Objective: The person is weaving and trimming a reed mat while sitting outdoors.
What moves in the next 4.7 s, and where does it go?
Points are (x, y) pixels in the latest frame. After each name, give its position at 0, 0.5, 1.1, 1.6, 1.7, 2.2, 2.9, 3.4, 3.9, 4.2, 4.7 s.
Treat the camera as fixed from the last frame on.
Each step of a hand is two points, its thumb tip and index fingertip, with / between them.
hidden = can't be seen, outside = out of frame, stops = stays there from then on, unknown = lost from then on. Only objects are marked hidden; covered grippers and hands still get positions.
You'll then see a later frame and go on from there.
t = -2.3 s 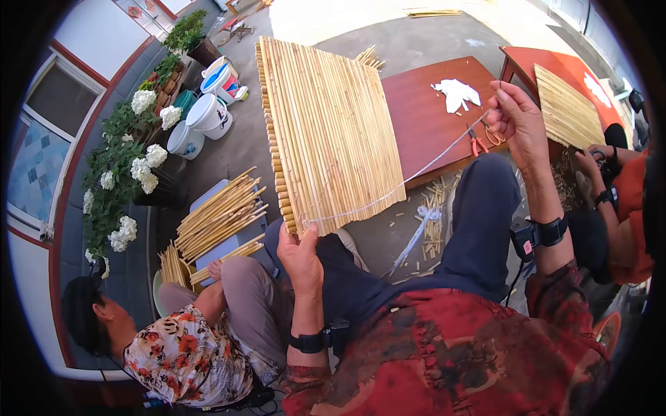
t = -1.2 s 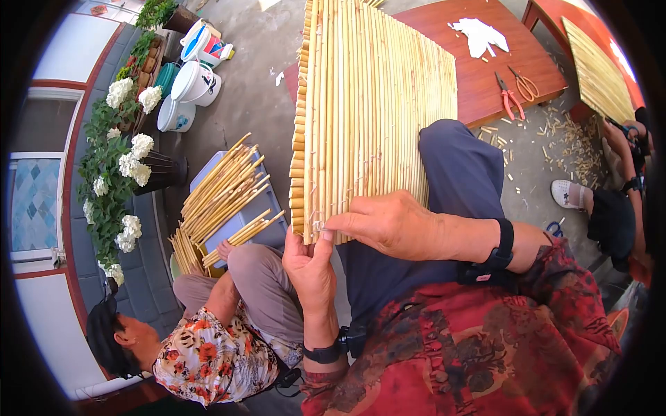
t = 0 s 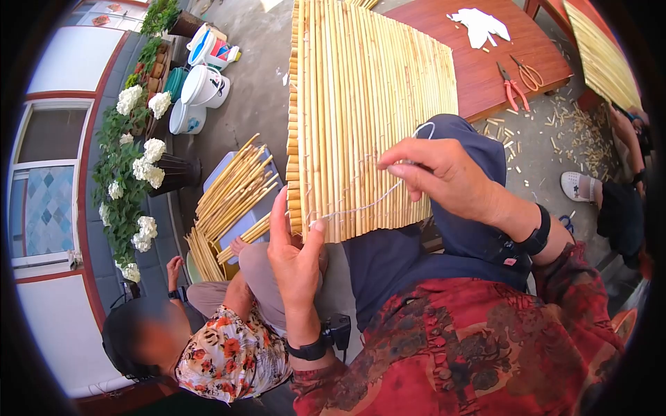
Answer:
woven reed mat: (366, 116) (359, 118) (361, 113) (358, 114) (359, 115) (356, 106) (392, 115) (415, 131) stops
white string with needle: (380, 199) (319, 223) (319, 223) (316, 223) (317, 222) (321, 220) (429, 246) (496, 242) (508, 250) (508, 248) (482, 244)
left hand: (318, 218)/(289, 188) (307, 243)/(310, 220) (328, 239)/(317, 219) (326, 239)/(320, 222) (327, 240)/(320, 221) (355, 232)/(337, 206) (436, 236)/(384, 195) (464, 240)/(427, 190) (454, 229)/(430, 186) (454, 229)/(434, 186) (460, 226)/(420, 187)
right hand: (387, 192)/(379, 182) (348, 233)/(337, 224) (350, 228)/(333, 219) (354, 228)/(332, 218) (356, 226)/(332, 218) (362, 222)/(347, 215) (449, 252)/(440, 237) (506, 248)/(498, 229) (531, 256)/(508, 242) (529, 252)/(507, 239) (499, 253)/(480, 238)

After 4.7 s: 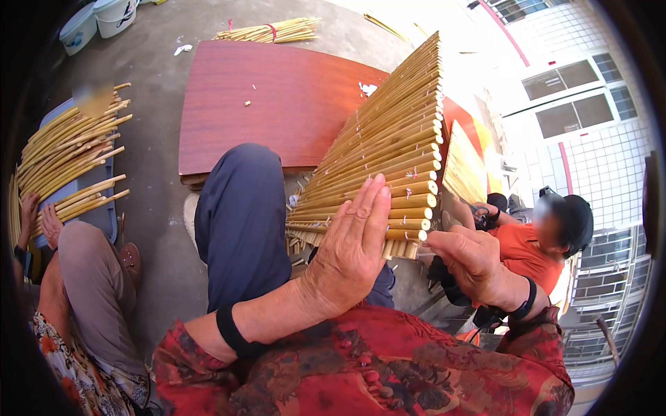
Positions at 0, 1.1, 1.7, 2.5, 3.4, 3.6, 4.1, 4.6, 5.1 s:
woven reed mat: (385, 151) (401, 133) (400, 131) (389, 125) (418, 137) (417, 139) (413, 128) (422, 158) (313, 119)
white string with needle: (423, 244) (425, 226) (428, 229) (415, 221) (396, 199) (396, 199) (393, 184) (409, 205) hidden
left hand: (382, 238)/(385, 190) (380, 233)/(389, 171) (384, 230)/(390, 171) (382, 218)/(377, 166) (397, 214)/(408, 171) (401, 217)/(410, 176) (400, 206)/(408, 161) (411, 228)/(427, 192) (321, 204)/(335, 180)
right hand: (433, 252)/(430, 237) (448, 235)/(439, 219) (447, 233)/(436, 231) (433, 232)/(427, 223) (444, 213)/(435, 205) (442, 216)/(435, 214) (445, 205)/(429, 203) (465, 164)/(452, 155) (363, 167)/(355, 153)

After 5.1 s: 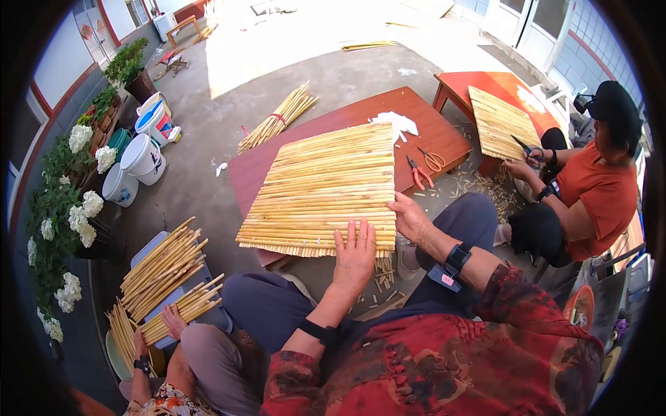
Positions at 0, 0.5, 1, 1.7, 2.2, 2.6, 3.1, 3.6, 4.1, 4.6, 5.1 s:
woven reed mat: (326, 190) (325, 190) (330, 185) (327, 192) (311, 186) stops
red-handled pliers: (418, 173) (418, 173) (414, 174) (402, 160) (377, 199) (372, 224) (376, 241) (378, 259) (373, 257) (370, 252) (370, 248)
left hand: (366, 248)/(368, 225) (356, 256)/(362, 237) (356, 276)/(351, 258) (340, 248)/(345, 253) (314, 236)/(316, 240) (341, 258)/(343, 262) (378, 246)/(386, 244) (379, 262)/(383, 262) (375, 259)/(379, 259) (374, 264)/(379, 258) (339, 253)/(344, 258)
right hand: (388, 202)/(379, 193) (378, 218)/(376, 217) (425, 180)/(427, 177) (404, 173)/(406, 179) (383, 203)/(385, 206) (379, 225)/(385, 224) (382, 239)/(387, 240) (381, 253)/(386, 253) (372, 255)/(379, 248) (378, 264)/(375, 241) (375, 252)/(377, 242)

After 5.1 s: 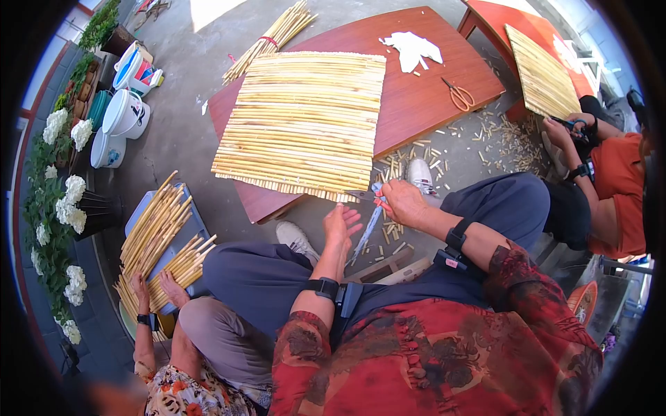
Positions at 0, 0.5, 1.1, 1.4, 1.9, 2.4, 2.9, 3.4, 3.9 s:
red-handled pliers: (377, 200) (378, 195) (380, 193) (380, 193) (375, 195) (372, 193) (383, 151) (418, 110) (417, 99)
white string with needle: hidden hidden hidden hidden hidden hidden (363, 158) (375, 152) (374, 156)
left hand: (338, 202)/(346, 206) (327, 193)/(339, 189) (329, 188)/(340, 188) (331, 186)/(340, 188) (332, 182)/(337, 183) (325, 180)/(330, 180) (328, 189)/(340, 190) (335, 193)/(341, 194) (339, 193)/(343, 193)
right hand: (381, 205)/(385, 193) (385, 203)/(386, 190) (391, 202)/(386, 185) (387, 199)/(388, 187) (383, 202)/(386, 191) (372, 204)/(376, 190) (391, 170)/(392, 160) (419, 117)/(428, 116) (406, 112)/(406, 98)

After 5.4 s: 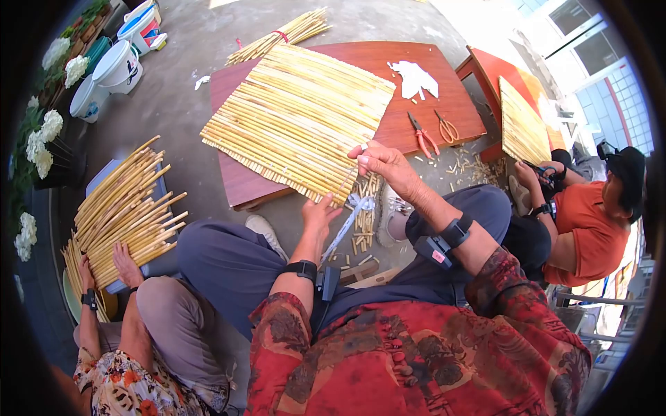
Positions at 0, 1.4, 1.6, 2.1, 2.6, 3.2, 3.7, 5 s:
white string with needle: (362, 154) (344, 203) (335, 219) (350, 187) (373, 231) (386, 212) (366, 177) (317, 217)
left hand: (330, 194)/(327, 190) (333, 190)/(331, 188) (331, 190)/(331, 189) (329, 189)/(338, 199) (331, 189)/(338, 191) (317, 203)/(315, 203) (318, 205)/(320, 205) (314, 201)/(316, 205)
right hand: (368, 148)/(367, 166) (349, 216)/(349, 240) (332, 228)/(341, 243) (367, 193)/(372, 193) (437, 291)/(439, 290) (475, 205)/(476, 205) (432, 146)/(421, 147) (345, 196)/(337, 191)

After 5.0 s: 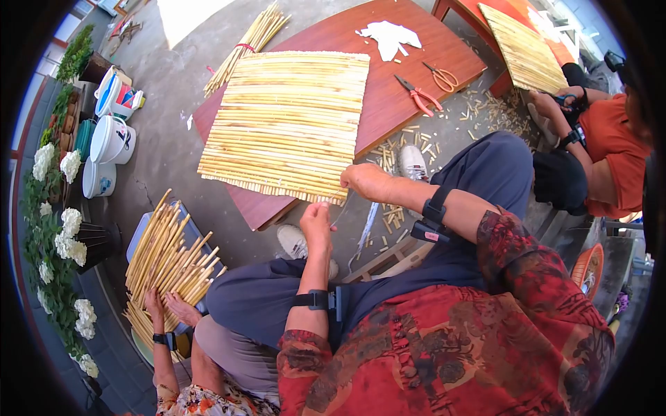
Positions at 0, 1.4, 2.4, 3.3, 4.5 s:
white string with needle: (337, 213) (325, 205) (343, 196) (360, 187) (365, 191)
left hand: (326, 203)/(329, 206) (321, 200)/(327, 203) (320, 204)/(323, 204) (320, 202)/(323, 202) (324, 200)/(320, 192)
right hand: (354, 188)/(345, 186) (336, 201)/(333, 198) (354, 172)/(351, 173) (405, 176)/(402, 174) (415, 173)/(414, 171)

